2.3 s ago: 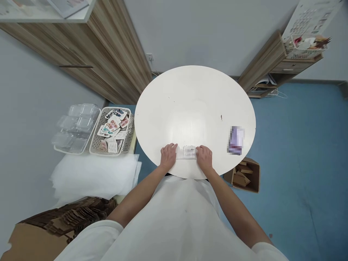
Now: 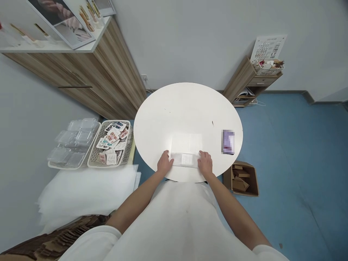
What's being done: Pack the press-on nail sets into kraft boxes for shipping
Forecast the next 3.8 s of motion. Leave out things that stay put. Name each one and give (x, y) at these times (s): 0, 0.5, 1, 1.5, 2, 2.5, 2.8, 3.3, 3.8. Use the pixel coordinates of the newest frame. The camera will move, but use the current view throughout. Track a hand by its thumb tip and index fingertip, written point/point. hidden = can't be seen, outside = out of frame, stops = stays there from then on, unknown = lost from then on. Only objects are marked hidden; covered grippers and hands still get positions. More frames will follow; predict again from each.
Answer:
white foam wrapping sheet: (185, 154) (186, 156) (186, 154) (185, 152) (186, 152) (185, 151) (182, 150) (179, 151) (176, 154)
left hand: (172, 159)/(169, 152) (183, 169)/(185, 159) (178, 156)/(178, 158) (173, 156)/(172, 159) (186, 163)/(188, 155) (187, 167)/(190, 157) (186, 164)/(187, 153) (176, 162)/(169, 154) (170, 160)/(169, 162)
right hand: (201, 159)/(199, 153) (191, 170)/(189, 162) (193, 156)/(192, 157) (195, 153)/(196, 155) (196, 154)/(201, 148) (196, 154)/(197, 155) (190, 157)/(187, 155) (187, 159)/(186, 151) (184, 162)/(182, 153)

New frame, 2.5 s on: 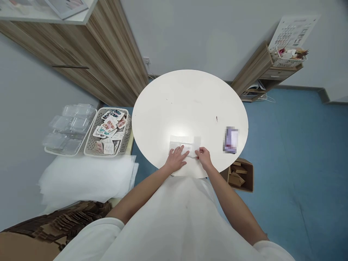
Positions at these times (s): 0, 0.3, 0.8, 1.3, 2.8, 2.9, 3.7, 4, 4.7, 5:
white foam wrapping sheet: (185, 146) (181, 145) (179, 146) (175, 148) (181, 152) (183, 155) (181, 147) (182, 146) (167, 141) (151, 132)
left hand: (185, 163)/(189, 153) (184, 160)/(187, 149) (174, 157)/(168, 148) (168, 154)/(167, 157) (181, 164)/(181, 151) (183, 171)/(183, 154) (178, 151)/(176, 149) (178, 150)/(176, 148) (161, 147)/(161, 145) (145, 139)/(146, 136)
right hand: (196, 151)/(196, 151) (189, 154)/(186, 150) (186, 155)/(185, 146) (183, 157)/(181, 148) (186, 164)/(181, 152) (187, 167)/(182, 154) (188, 150)/(188, 143) (188, 155)/(187, 146) (170, 150)/(170, 143) (152, 143)/(153, 135)

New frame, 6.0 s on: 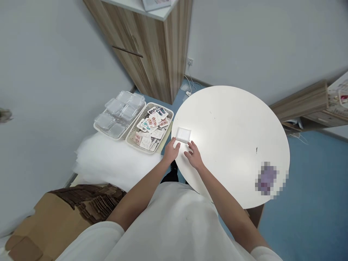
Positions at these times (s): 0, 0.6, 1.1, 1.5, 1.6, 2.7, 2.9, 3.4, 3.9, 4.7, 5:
brown kraft mailer box: (46, 228) (46, 228) (46, 228) (46, 228) (46, 228) (55, 236) (60, 231) (82, 230) (146, 201) (230, 182) (226, 177)
left hand: (179, 143)/(176, 138) (180, 183)/(178, 176) (136, 235)/(134, 223) outside outside outside outside outside outside/(62, 257) (207, 185)/(205, 176) (205, 173)/(203, 166)
right hand: (185, 152)/(188, 142) (189, 178)/(186, 175) (138, 217)/(133, 213) (92, 251)/(89, 236) (92, 251)/(90, 238) outside (73, 255)/(87, 224) outside/(78, 242) (157, 231)/(157, 202) (265, 202)/(257, 192) (253, 193)/(248, 186)

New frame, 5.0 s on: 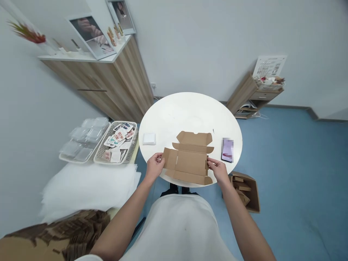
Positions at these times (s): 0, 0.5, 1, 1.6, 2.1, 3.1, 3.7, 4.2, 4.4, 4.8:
brown kraft mailer box: (190, 159) (188, 154) (190, 149) (189, 150) (188, 153) (187, 156) (187, 156) (185, 158) stops
left hand: (164, 158)/(164, 154) (165, 155)/(165, 153) (174, 156)/(168, 149) (181, 167)/(185, 162) (180, 170)/(184, 152) (167, 167)/(164, 159) (170, 164)/(172, 160) (172, 165)/(170, 162) (171, 166)/(170, 163) (171, 168)/(171, 163)
right hand: (208, 161)/(207, 158) (209, 161)/(210, 157) (209, 153)/(211, 149) (201, 142)/(200, 145) (200, 153)/(199, 154) (195, 174)/(192, 155) (194, 174)/(192, 154) (189, 179)/(189, 156) stops

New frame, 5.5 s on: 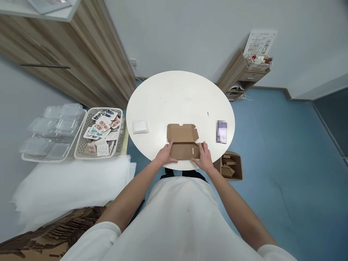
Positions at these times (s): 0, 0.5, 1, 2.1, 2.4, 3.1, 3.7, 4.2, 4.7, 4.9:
white foam wrapping sheet: (140, 127) (140, 127) (140, 127) (140, 127) (140, 127) (140, 127) (140, 126) (148, 129) (188, 132) (194, 133)
brown kraft mailer box: (183, 143) (187, 143) (191, 142) (194, 128) stops
left hand: (178, 163)/(173, 141) (185, 164)/(177, 141) (192, 162)/(182, 140) (191, 144)/(186, 138) (190, 146)/(181, 140) (157, 147)/(150, 143) (135, 132)/(131, 127) (144, 135)/(143, 131) (184, 139)/(182, 131) (191, 140)/(189, 132)
right hand: (193, 159)/(200, 143) (202, 149)/(201, 147) (204, 151)/(202, 146) (203, 146)/(204, 139) (203, 148)/(205, 139) (180, 152)/(179, 152) (146, 129)/(151, 125) (154, 133)/(155, 127) (195, 138)/(194, 131) (200, 138)/(199, 132)

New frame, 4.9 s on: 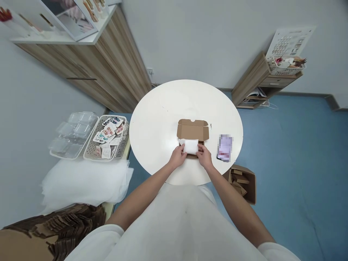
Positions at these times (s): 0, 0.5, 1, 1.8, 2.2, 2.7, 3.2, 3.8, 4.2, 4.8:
brown kraft mailer box: (192, 138) (192, 138) (192, 138) (193, 140) (191, 149) (191, 157) stops
left hand: (186, 154)/(186, 144) (190, 158)/(188, 149) (187, 155)/(188, 146) (179, 133)/(181, 134) (171, 140)/(180, 142) (181, 156)/(180, 152) (181, 167)/(177, 154) (181, 163)/(177, 153) (179, 160)/(175, 150) (174, 157)/(173, 152)
right hand: (197, 153)/(197, 146) (199, 157)/(197, 149) (199, 157)/(196, 150) (213, 134)/(208, 133) (216, 140)/(203, 140) (204, 157)/(201, 153) (202, 170)/(202, 158) (203, 165)/(203, 152) (203, 154)/(200, 150) (203, 158)/(201, 151)

